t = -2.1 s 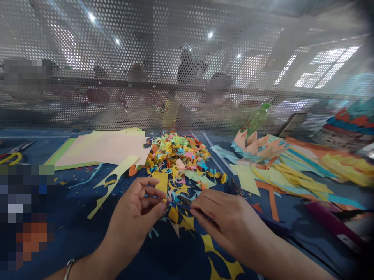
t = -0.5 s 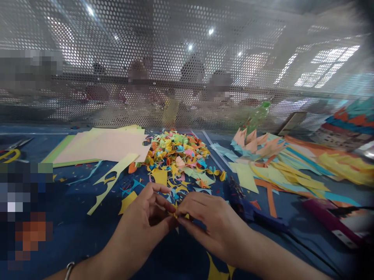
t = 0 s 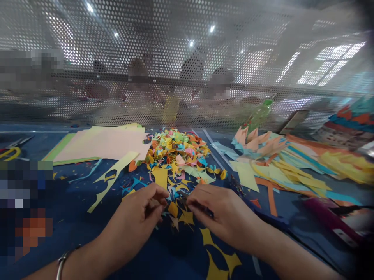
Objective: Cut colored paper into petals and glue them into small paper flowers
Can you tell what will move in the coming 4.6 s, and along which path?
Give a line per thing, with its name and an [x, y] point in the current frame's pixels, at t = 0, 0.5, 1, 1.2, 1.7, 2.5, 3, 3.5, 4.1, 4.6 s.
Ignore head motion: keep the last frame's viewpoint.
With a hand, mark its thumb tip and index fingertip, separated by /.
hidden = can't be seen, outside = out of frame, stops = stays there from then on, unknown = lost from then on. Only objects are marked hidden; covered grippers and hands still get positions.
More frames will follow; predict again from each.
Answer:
small yellow paper flower: [172, 208] [173, 202] [170, 192] [169, 193] [169, 196] [178, 202] [176, 201] [176, 201] [176, 201] [178, 204]
blue hot glue gun: [255, 212] [255, 212] [255, 212] [250, 209] [248, 207] [253, 211] stops
left hand: [163, 207]/[169, 202] [166, 206]/[167, 208] [170, 195]/[163, 197] [164, 186]/[163, 196] [168, 196]/[163, 194] [174, 206]/[169, 200] [174, 206]/[169, 201] [173, 207]/[170, 203] [173, 208]/[171, 205] [178, 210]/[175, 205]
right hand: [193, 205]/[192, 212] [210, 194]/[210, 201] [239, 182]/[244, 192] [251, 200]/[247, 199] [259, 212]/[246, 199] [184, 207]/[184, 208] [182, 203]/[181, 207] [180, 201]/[180, 204] [182, 204]/[179, 204] [183, 208]/[181, 209]

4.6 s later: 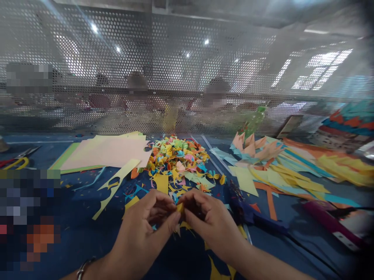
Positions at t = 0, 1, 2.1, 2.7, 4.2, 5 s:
small yellow paper flower: [179, 208] [179, 215] [175, 220] [171, 230] [177, 220] [177, 218]
left hand: [179, 213]/[176, 209] [173, 215]/[178, 216] [172, 210]/[169, 203] [172, 225]/[171, 213] [170, 214]/[173, 212] [164, 221]/[178, 225]
right hand: [184, 212]/[182, 213] [187, 217]/[180, 218] [183, 218]/[178, 223] [182, 233]/[170, 227] [186, 222]/[182, 224] [186, 221]/[182, 223]

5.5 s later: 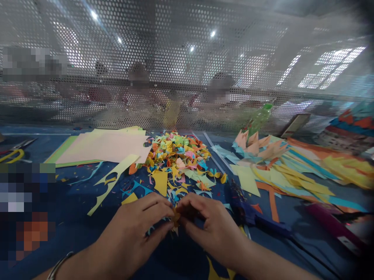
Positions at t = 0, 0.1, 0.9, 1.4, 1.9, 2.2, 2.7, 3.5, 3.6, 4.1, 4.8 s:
small yellow paper flower: [176, 218] [176, 218] [176, 221] [176, 221] [176, 222] [175, 219] [176, 220] [174, 223] stops
left hand: [169, 222]/[174, 223] [169, 222]/[175, 223] [168, 220]/[172, 224] [169, 223]/[172, 227] [167, 220]/[172, 226] [164, 218]/[171, 222] [164, 219]/[171, 221] [163, 222]/[168, 228] [164, 222]/[169, 227] [164, 227]/[169, 227] [161, 223]/[169, 227]
right hand: [185, 221]/[179, 221] [185, 221]/[179, 222] [184, 221]/[180, 223] [185, 223]/[179, 223] [185, 222]/[180, 224] [186, 223]/[180, 224] [185, 225]/[183, 227] [181, 222]/[178, 230] [181, 222]/[175, 229] [180, 223]/[173, 228] [183, 224]/[181, 236]

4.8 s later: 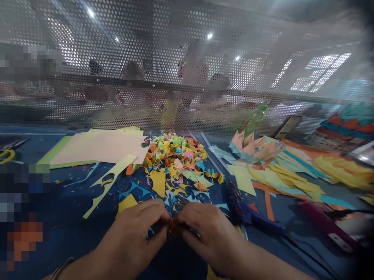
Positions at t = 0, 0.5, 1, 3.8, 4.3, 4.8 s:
small yellow paper flower: [172, 227] [175, 232] [168, 214] [177, 225] [177, 225] [161, 200]
blue hot glue gun: [249, 215] [249, 215] [245, 214] hidden hidden [265, 221]
left hand: [160, 225]/[167, 229] [157, 238]/[170, 244] [160, 216]/[161, 216] [163, 224]/[168, 233] [163, 226]/[167, 236] [161, 203]/[154, 205]
right hand: [181, 226]/[180, 237] [179, 232]/[180, 243] [248, 222]/[240, 206] unknown

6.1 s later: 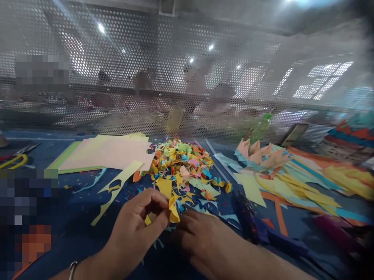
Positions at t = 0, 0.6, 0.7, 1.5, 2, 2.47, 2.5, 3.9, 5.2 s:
small yellow paper flower: [174, 210] [173, 208] [173, 207] [180, 222] [184, 227] [185, 231] [186, 231] [183, 222] hidden
left hand: [168, 211]/[168, 215] [168, 211]/[167, 214] [168, 210]/[167, 212] [170, 222]/[175, 226] [172, 227]/[178, 234] [171, 230]/[179, 239] [171, 230]/[178, 240] [172, 225]/[177, 226] [163, 188]/[165, 179]
right hand: [186, 252]/[181, 250] [184, 248]/[184, 254] [188, 246]/[185, 253] [196, 227]/[194, 228] [196, 233]/[192, 228] [196, 237]/[191, 232] [197, 237]/[191, 232] [195, 218]/[193, 220] [206, 208]/[207, 213]

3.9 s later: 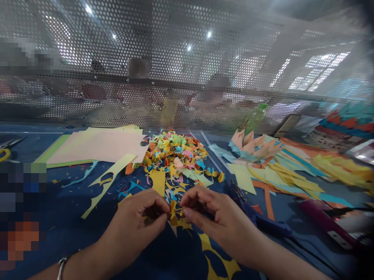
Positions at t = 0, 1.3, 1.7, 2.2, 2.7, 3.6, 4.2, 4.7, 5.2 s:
small black snips: hidden [198, 214] [191, 209] [197, 197] [196, 206] [191, 205] stops
yellow paper offcut: hidden [130, 214] [133, 217] [152, 208] [166, 206] [159, 200] stops
left hand: [163, 215]/[167, 217] [155, 180]/[157, 171] [133, 215]/[128, 201] [158, 206]/[152, 174] [182, 215]/[177, 202] [171, 201]/[170, 192] [172, 202]/[171, 194] [175, 204]/[175, 195] [173, 202]/[174, 197]
right hand: [185, 208]/[183, 210] [197, 197]/[198, 203] [201, 214]/[203, 218] [193, 203]/[202, 205] [181, 213]/[191, 220] [185, 205]/[194, 219] [186, 205]/[196, 223] [184, 205]/[197, 222] [185, 206]/[199, 224]

